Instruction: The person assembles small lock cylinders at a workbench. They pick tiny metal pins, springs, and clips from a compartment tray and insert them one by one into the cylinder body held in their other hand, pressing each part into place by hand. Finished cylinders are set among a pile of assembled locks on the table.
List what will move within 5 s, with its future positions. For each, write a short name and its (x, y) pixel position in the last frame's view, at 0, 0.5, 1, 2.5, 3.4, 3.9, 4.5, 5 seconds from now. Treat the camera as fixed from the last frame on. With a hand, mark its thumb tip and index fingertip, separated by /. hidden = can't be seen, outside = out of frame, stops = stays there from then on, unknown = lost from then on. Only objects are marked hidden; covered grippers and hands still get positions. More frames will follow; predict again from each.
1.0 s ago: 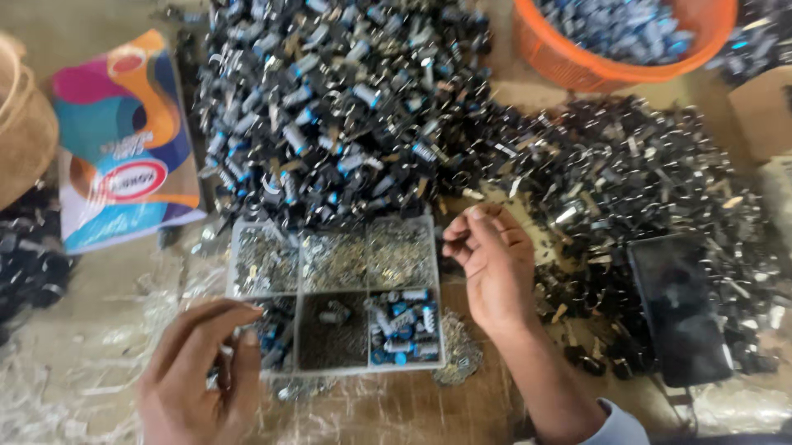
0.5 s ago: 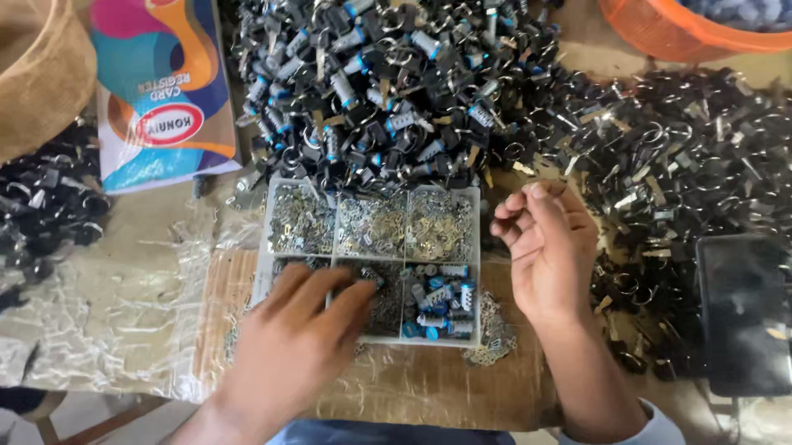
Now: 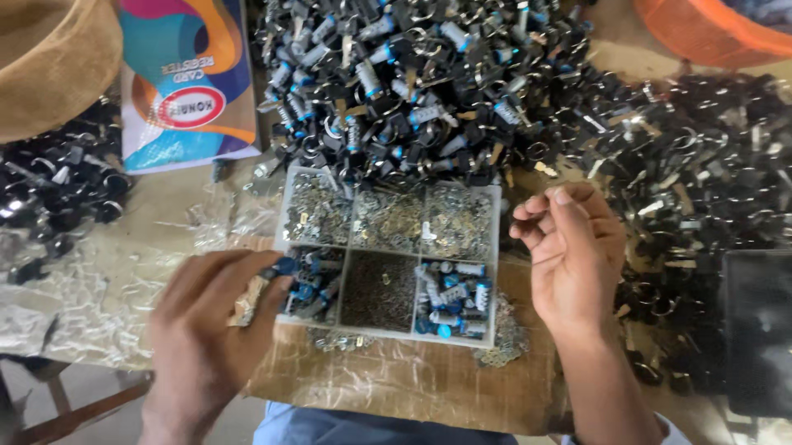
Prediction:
grey lock cylinder with blue cap: hidden hidden hidden (460, 238) (413, 281) (415, 288) (421, 275) (415, 285)
left hand: (292, 283)/(287, 254) (350, 327)/(329, 244) (393, 315)/(434, 272) (361, 300)/(333, 231) (386, 307)/(384, 289) (395, 292)/(392, 283) (387, 298)/(378, 288) (394, 295)/(387, 281)
right hand: (562, 196)/(553, 204) (711, 193)/(644, 185) (753, 183)/(718, 192) (473, 233)/(471, 218) (412, 303)/(415, 264) (419, 303)/(422, 276) (419, 295)/(430, 258) (421, 300)/(427, 276)

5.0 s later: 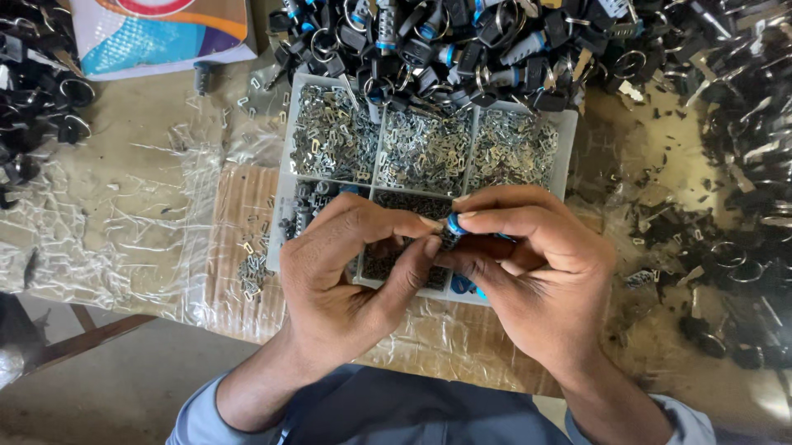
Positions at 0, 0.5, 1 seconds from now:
grey lock cylinder with blue cap: (452, 230) (450, 233) (424, 237)
left hand: (428, 243)/(421, 226) (426, 243)/(414, 230) (419, 249)/(404, 221)
right hand: (457, 248)/(468, 220) (455, 250)/(464, 225) (437, 251)/(439, 235)

